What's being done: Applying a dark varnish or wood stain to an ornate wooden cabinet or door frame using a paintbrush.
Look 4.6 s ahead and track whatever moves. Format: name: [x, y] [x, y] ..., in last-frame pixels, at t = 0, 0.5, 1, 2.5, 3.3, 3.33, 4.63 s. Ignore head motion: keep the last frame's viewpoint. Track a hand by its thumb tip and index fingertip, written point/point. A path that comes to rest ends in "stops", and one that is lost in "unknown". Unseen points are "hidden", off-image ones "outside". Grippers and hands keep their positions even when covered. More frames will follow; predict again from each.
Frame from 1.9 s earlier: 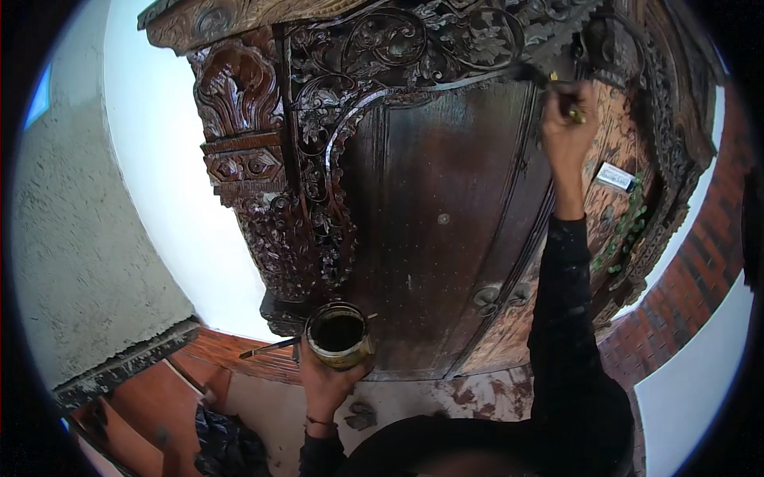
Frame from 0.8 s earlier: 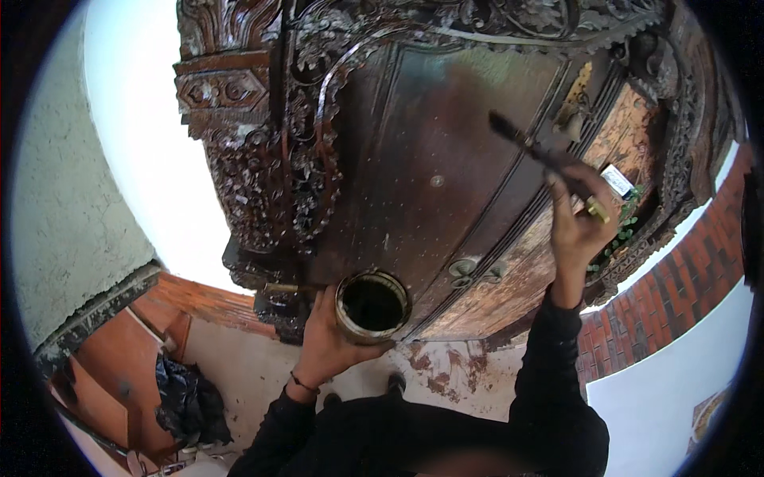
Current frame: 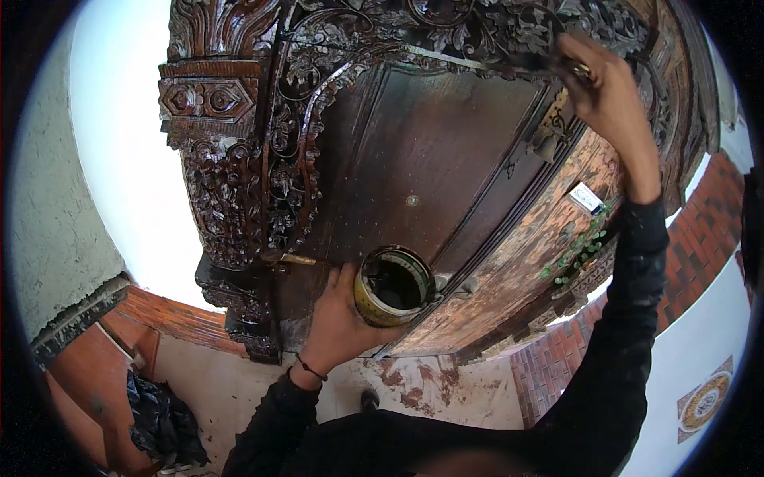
yellow-green varnish can: [393, 286] [407, 270] [404, 277] [405, 283] [363, 311] [363, 315] [403, 375]
dark paintbrush with yellow handle tip: [568, 64] [585, 74] [561, 96] [586, 91] [458, 214] [456, 225] [442, 311]
thin paintbrush with gold ferrule: [332, 264] [344, 245] [345, 253] [349, 259] [303, 292] [303, 296] [351, 379]
left hand: [402, 325]/[366, 267] [415, 312]/[383, 249] [414, 318]/[381, 258] [413, 324]/[377, 263] [376, 343]/[337, 289] [376, 347]/[337, 292] [419, 396]/[377, 360]
right hand: [561, 68]/[553, 42] [584, 79]/[574, 64] [577, 104]/[562, 83] [584, 87]/[582, 80] [464, 213]/[469, 209] [461, 228]/[466, 224] [448, 317]/[442, 311]

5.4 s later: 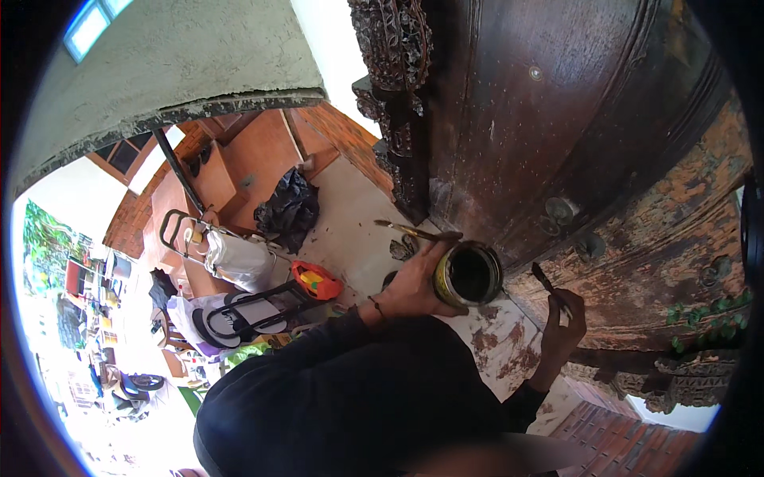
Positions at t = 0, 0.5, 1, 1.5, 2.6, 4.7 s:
yellow-green varnish can: [468, 274] [417, 180] [398, 148] [417, 126] [441, 110] [435, 135]
dark paintbrush with yellow handle tip: [552, 290] [491, 187] [402, 130] [448, 122] [524, 84] hidden
thin paintbrush with gold ferrule: [424, 235] [375, 151] [369, 124] [386, 105] [409, 87] [408, 107]
left hand: [462, 313]/[462, 242] [415, 211]/[408, 150] [390, 174]/[395, 120] [412, 153]/[410, 104] [431, 139]/[432, 89] [423, 161]/[431, 118]
right hand: [553, 298]/[556, 291] [502, 193]/[520, 178] [401, 135]/[406, 122] [456, 124]/[461, 120] [545, 106]/[541, 100] unknown

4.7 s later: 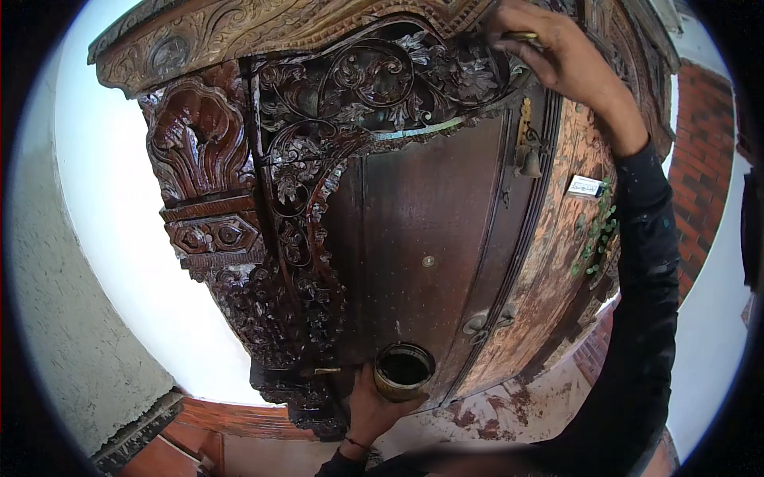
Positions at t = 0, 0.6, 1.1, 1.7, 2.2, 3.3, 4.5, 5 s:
yellow-green varnish can: [403, 372] [405, 368] [424, 313] [442, 290] [441, 295] [439, 303] [431, 301] [430, 305]
dark paintbrush with yellow handle tip: [511, 35] [534, 16] [529, 20] [536, 50] [485, 35] [489, 43] [487, 47] [553, 31]
thin paintbrush with gold ferrule: [352, 370] [352, 367] [364, 310] [382, 282] [381, 287] [377, 296] [371, 295] [368, 299]
left hand: [423, 396]/[379, 363] [427, 393]/[383, 355] [444, 343]/[404, 307] [456, 326]/[420, 277] [455, 330]/[421, 284] [458, 336]/[416, 293] [446, 336]/[408, 290] [446, 338]/[410, 294]
right hand: [510, 46]/[505, 28] [528, 27]/[522, 9] [523, 31]/[525, 24] [521, 59]/[516, 48] [474, 48]/[466, 19] [487, 46]/[471, 25] [476, 51]/[481, 24] [526, 40]/[535, 31]

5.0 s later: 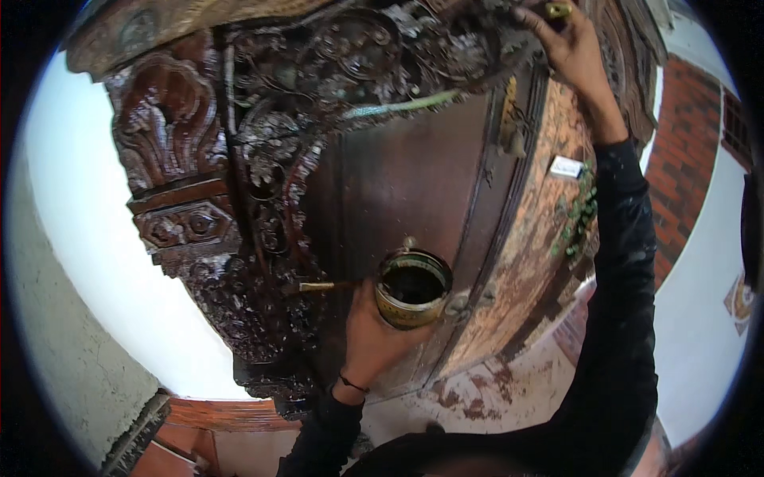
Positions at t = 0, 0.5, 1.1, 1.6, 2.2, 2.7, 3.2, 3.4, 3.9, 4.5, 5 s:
yellow-green varnish can: [412, 289] [416, 284] [419, 271] [410, 271] [401, 273] [405, 276] [411, 275] [402, 276] [400, 278] [407, 276] [412, 274]
dark paintbrush with yellow handle tip: [543, 12] [543, 36] [540, 70] [538, 37] [488, 41] [556, 34] [527, 21] [499, 20] [507, 12] [532, 16] [498, 57]
thin paintbrush with gold ferrule: [347, 285] [356, 280] [362, 276] [351, 276] [348, 278] [349, 280] [355, 278] [349, 280] [347, 279] [351, 278] [354, 277]
left hand: [431, 322]/[390, 278] [439, 318]/[405, 277] [443, 301]/[403, 266] [436, 300]/[389, 266] [430, 303]/[391, 266] [431, 304]/[392, 270] [435, 304]/[395, 272] [433, 306]/[395, 272] [426, 305]/[387, 270] [432, 303]/[391, 271] [437, 304]/[391, 270]
right hand: [515, 19]/[525, 11] [519, 30]/[527, 16] [526, 72]/[535, 63] [519, 38]/[533, 24] [492, 44]/[477, 19] [533, 38]/[542, 29] [519, 32]/[525, 17] [504, 29]/[514, 14] [502, 19]/outside [519, 19]/[525, 2] [501, 54]/[489, 31]

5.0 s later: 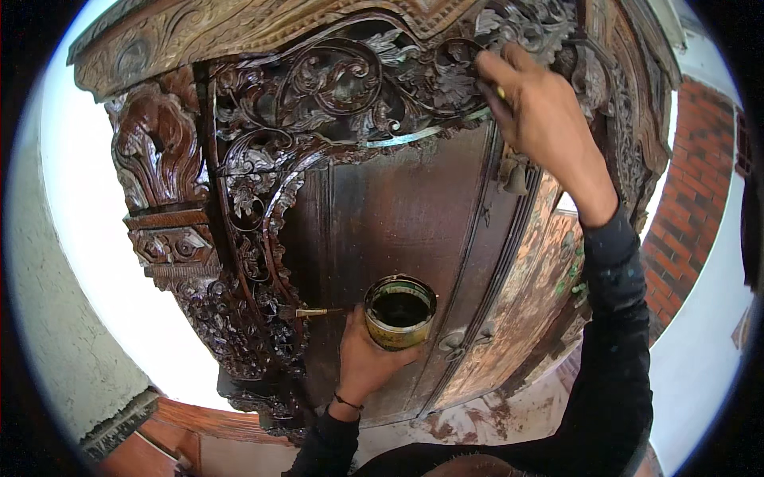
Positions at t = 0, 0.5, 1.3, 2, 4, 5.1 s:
yellow-green varnish can: [399, 312] [401, 316] [400, 313] [415, 343] [443, 225] [436, 234]
dark paintbrush with yellow handle tip: [494, 87] [517, 49] [539, 91] [460, 325] [513, 98] [502, 108]
thin paintbrush with gold ferrule: [339, 310] [341, 313] [341, 311] hidden [381, 215] [376, 226]
left hand: [420, 346]/[379, 306] [419, 349]/[380, 308] [420, 346]/[379, 307] [430, 371]/[389, 320] [465, 254]/[420, 217] [461, 261]/[414, 226]
right hand: [498, 83]/[483, 57] [508, 53]/[505, 23] [528, 91]/[536, 85] [451, 334]/[456, 320] [510, 98]/[521, 89] [507, 116]/[513, 98]

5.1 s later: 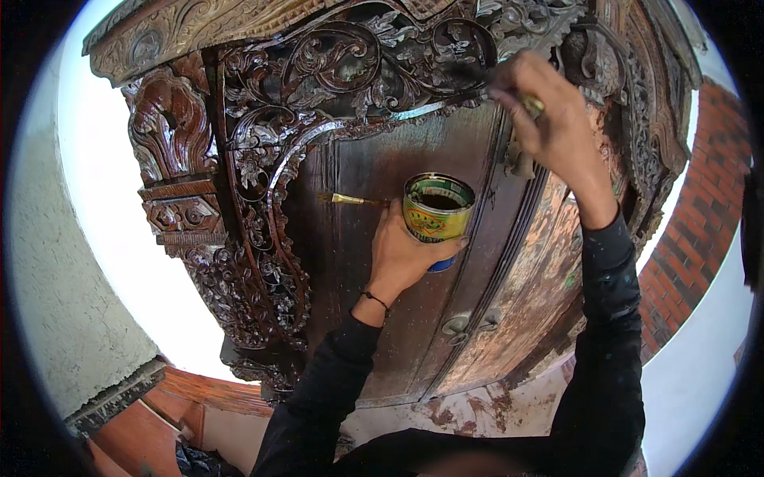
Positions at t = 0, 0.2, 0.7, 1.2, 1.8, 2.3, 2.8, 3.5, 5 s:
yellow-green varnish can: [437, 212] [437, 214] [436, 217] [431, 217] [424, 218] [433, 219] [429, 219] [423, 219] [405, 228]
dark paintbrush with yellow handle tip: [495, 85] [490, 104] [492, 78] [478, 56] [471, 32] [408, 15] outside [488, 82] [445, 66]
thin paintbrush with gold ferrule: [377, 202] [377, 203] [373, 206] [367, 208] [360, 211] [369, 209] [366, 209] [361, 210] [342, 221]
left hand: [460, 240]/[416, 204] [457, 243]/[414, 205] [456, 246]/[411, 207] [450, 249]/[406, 211] [444, 250]/[400, 213] [449, 250]/[413, 210] unknown
right hand: [502, 94]/[506, 75] [501, 99]/[494, 79] [489, 77]/[487, 59] [480, 57]/[480, 44] [473, 27]/[472, 3] [410, 44]/[412, 7] [433, 21]/outside [470, 85]/[477, 62] [447, 75]/[430, 48]

